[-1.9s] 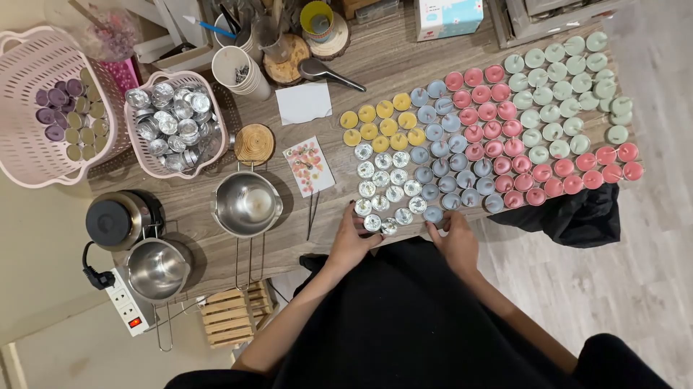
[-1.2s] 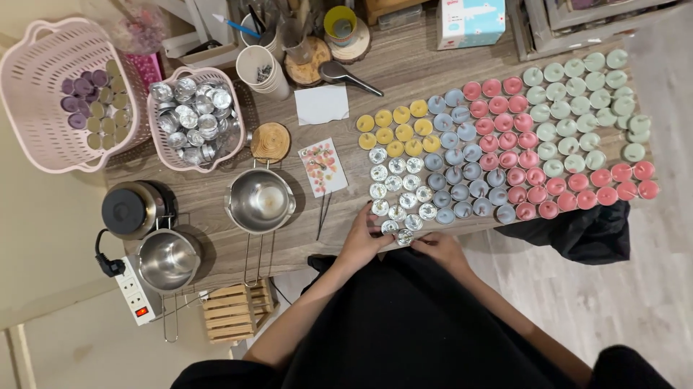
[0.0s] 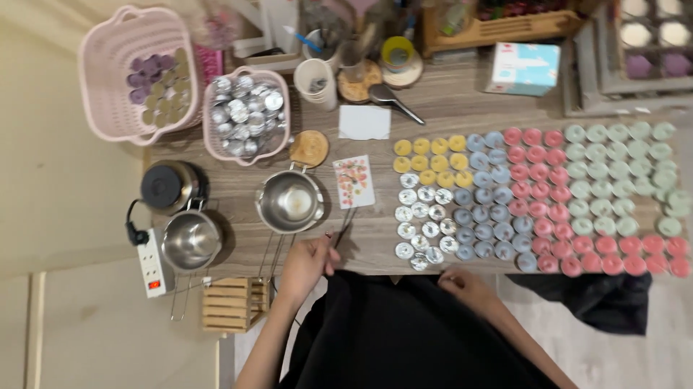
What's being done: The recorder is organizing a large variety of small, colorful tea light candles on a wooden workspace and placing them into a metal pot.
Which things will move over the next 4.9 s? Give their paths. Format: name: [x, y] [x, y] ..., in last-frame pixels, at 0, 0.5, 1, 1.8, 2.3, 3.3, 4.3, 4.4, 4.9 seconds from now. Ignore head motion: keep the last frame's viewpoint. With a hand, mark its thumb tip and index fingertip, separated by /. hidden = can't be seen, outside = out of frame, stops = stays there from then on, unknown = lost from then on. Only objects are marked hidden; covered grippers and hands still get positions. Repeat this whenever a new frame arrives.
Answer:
steel melting pot with wire handle: [290, 201] [295, 207] [289, 191] [289, 191] [289, 191] [571, 172] [586, 172] [587, 173] [589, 179]
pale green tea light: [670, 227] [670, 227] [670, 227] [670, 227] outside outside [598, 173] stops
pale green tea light: [678, 200] [678, 200] [678, 200] [678, 200] [678, 200] [678, 200] [684, 166] [669, 170] [667, 168]
left hand: [328, 236]/[335, 259] [277, 249]/[234, 220] [233, 226]/[248, 235] [397, 210]/[390, 170] [314, 236]/[263, 233] [513, 232]/[497, 234] [528, 228]/[513, 229] [528, 228]/[514, 229] [531, 233]/[518, 233]
right hand: [447, 278]/[448, 274] [388, 267]/[389, 261] [350, 254]/[355, 247] [655, 242]/[686, 246] [645, 225]/[664, 239] [639, 196]/[670, 190] [660, 184]/[682, 153] [657, 192]/[668, 159] [656, 178]/[665, 155]

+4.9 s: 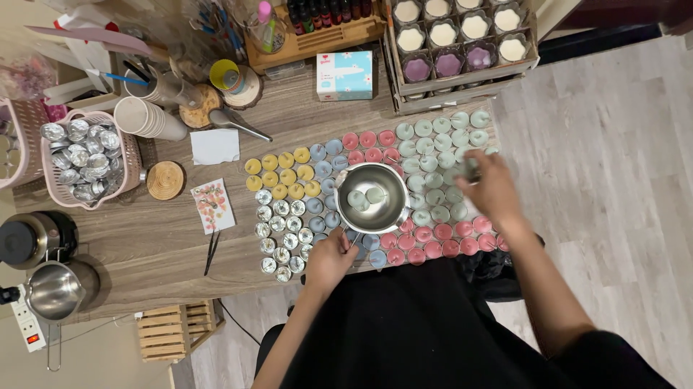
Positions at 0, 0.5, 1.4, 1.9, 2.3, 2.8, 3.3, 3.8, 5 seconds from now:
steel melting pot with wire handle: [371, 198] [367, 198] [362, 177] [359, 185] stops
pale green tea light: [470, 169] [372, 206] hidden hidden hidden hidden hidden hidden hidden
pale green tea light: hidden [491, 155] [369, 171] hidden hidden hidden hidden hidden hidden
pale green tea light: [479, 137] [479, 137] [478, 136] [481, 138] [481, 142] [479, 137] [476, 145] [473, 141] [357, 211]
left hand: [355, 246]/[344, 247] [352, 248]/[341, 249] [352, 226]/[340, 229] [347, 210]/[299, 187] [333, 213]/[293, 195] [326, 215]/[289, 195] [332, 217]/[297, 196] [339, 220]/[303, 199] [348, 205]/[360, 195]
right hand: [457, 181]/[463, 157] [485, 162]/[500, 141] [479, 136]/[493, 133] [485, 140]/[488, 142] [475, 148]/[497, 132] [468, 151]/[489, 129] [459, 153]/[484, 135] [461, 144]/[484, 135] [365, 208]/[367, 205]

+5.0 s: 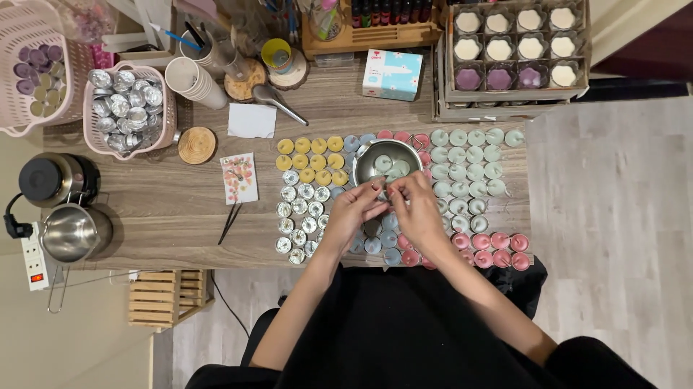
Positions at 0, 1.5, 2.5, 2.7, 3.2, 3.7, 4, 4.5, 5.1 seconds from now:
small pink basket of foil cups: [129, 109] [129, 109] [129, 109] [129, 109] [129, 109] [144, 111] [149, 119] [145, 222] [216, 229]
pale green tea light: [383, 193] [379, 183] [381, 181] [368, 177] hidden hidden hidden hidden hidden
empty foil tea light cup: hidden [383, 191] [279, 189] [291, 200] [278, 192] [308, 228] [301, 222] [292, 219] [322, 227]
left hand: [374, 187]/[385, 181] [380, 193]/[380, 168] [273, 196]/[275, 179] [285, 201]/[291, 188] [242, 185]/[255, 184] [157, 149]/[166, 145] [161, 154]/[167, 158] [159, 263]/[164, 262] [247, 291]/[255, 277]
right hand: [392, 192]/[394, 190] [391, 184]/[393, 182] [383, 179]/[385, 169] [296, 205]/[297, 178] [280, 198]/[279, 189] [309, 231]/[311, 233] [301, 222]/[302, 224] [293, 216]/[296, 213] [323, 225]/[327, 224]

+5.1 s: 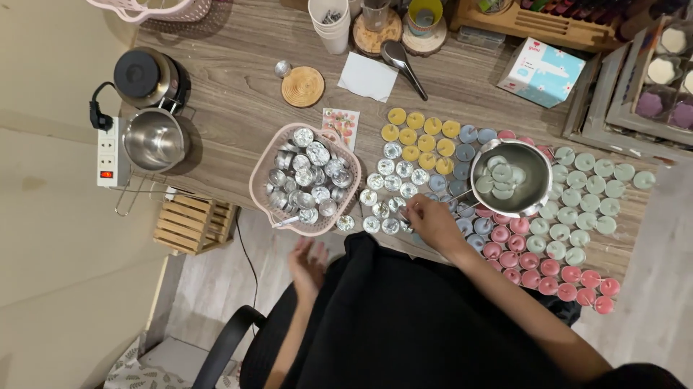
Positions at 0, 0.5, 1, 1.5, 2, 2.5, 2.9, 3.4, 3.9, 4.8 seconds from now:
pale green tea light: [610, 206] [610, 206] [610, 206] [610, 206] [598, 209] [605, 211] [600, 210] [600, 204] [613, 200] [478, 209]
empty foil tea light cup: [404, 212] [408, 201] [336, 184] hidden hidden hidden hidden hidden hidden hidden
left hand: [296, 249]/[302, 236] [348, 231]/[340, 222] [347, 229]/[333, 215] [366, 222]/[347, 204] [490, 204]/[494, 181] [498, 209]/[505, 189] [493, 210]/[497, 191] [486, 217]/[485, 195] [449, 217]/[450, 194] [473, 217]/[479, 200]
right hand: [407, 210]/[409, 210] [413, 202]/[411, 199] [350, 192]/[348, 177] [607, 226]/[613, 231] [600, 208]/[597, 211] [627, 213]/[622, 214] [586, 219]/[607, 205] [588, 212]/[610, 200] [601, 204]/[631, 201] [501, 219]/[500, 212]

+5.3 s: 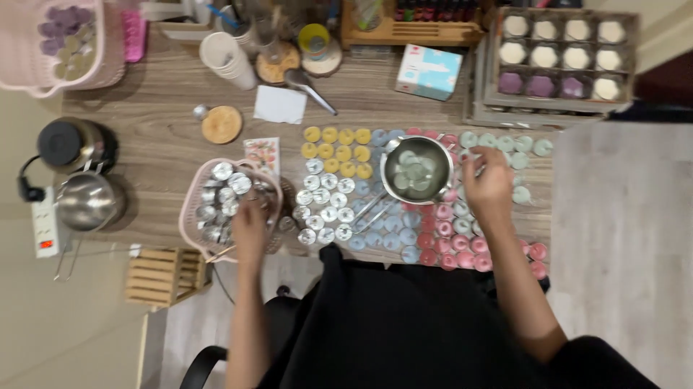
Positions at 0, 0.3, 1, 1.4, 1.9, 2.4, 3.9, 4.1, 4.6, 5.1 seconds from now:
pale green tea light: [521, 194] [521, 194] [511, 189] [509, 192] [504, 186] [424, 189] [405, 170] hidden hidden hidden
left hand: [256, 198]/[263, 206] [234, 197]/[223, 189] [301, 175]/[284, 154] [320, 179]/[302, 155] [375, 192]/[367, 167] [438, 215]/[452, 177] [238, 201]/[215, 187] [246, 197]/[224, 184] [284, 178]/[267, 161] [296, 175]/[281, 159]
right hand: [467, 158]/[473, 150] [524, 194]/[531, 180] [505, 200]/[515, 180] [509, 199]/[516, 182] [503, 193]/[529, 174] [444, 197]/[441, 185] [545, 140]/[551, 142] [543, 143]/[545, 145] [556, 144]/[554, 149] [533, 152]/[542, 132]

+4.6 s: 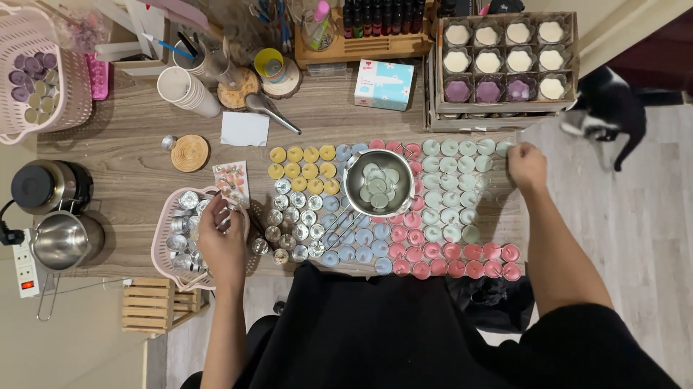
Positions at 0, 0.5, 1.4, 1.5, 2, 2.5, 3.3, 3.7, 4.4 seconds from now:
pale green tea light: [505, 148] [496, 145] [446, 196] [415, 200] [375, 214] [370, 212] [356, 203] [360, 191] [373, 185]
left hand: [236, 210]/[219, 195] [247, 206]/[232, 191] [335, 207]/[337, 187] [372, 212]/[374, 188] [365, 210]/[378, 199] [356, 210]/[367, 200] [354, 216]/[362, 195] [350, 208]/[354, 185] [195, 237]/[173, 233]
right hand: [512, 146]/[512, 151] [492, 156]/[499, 136] [439, 201]/[451, 181] [414, 211]/[422, 187] [382, 220]/[379, 208] [372, 211]/[377, 209] [363, 211]/[359, 218] [370, 198]/[367, 207] [463, 197]/[472, 188]

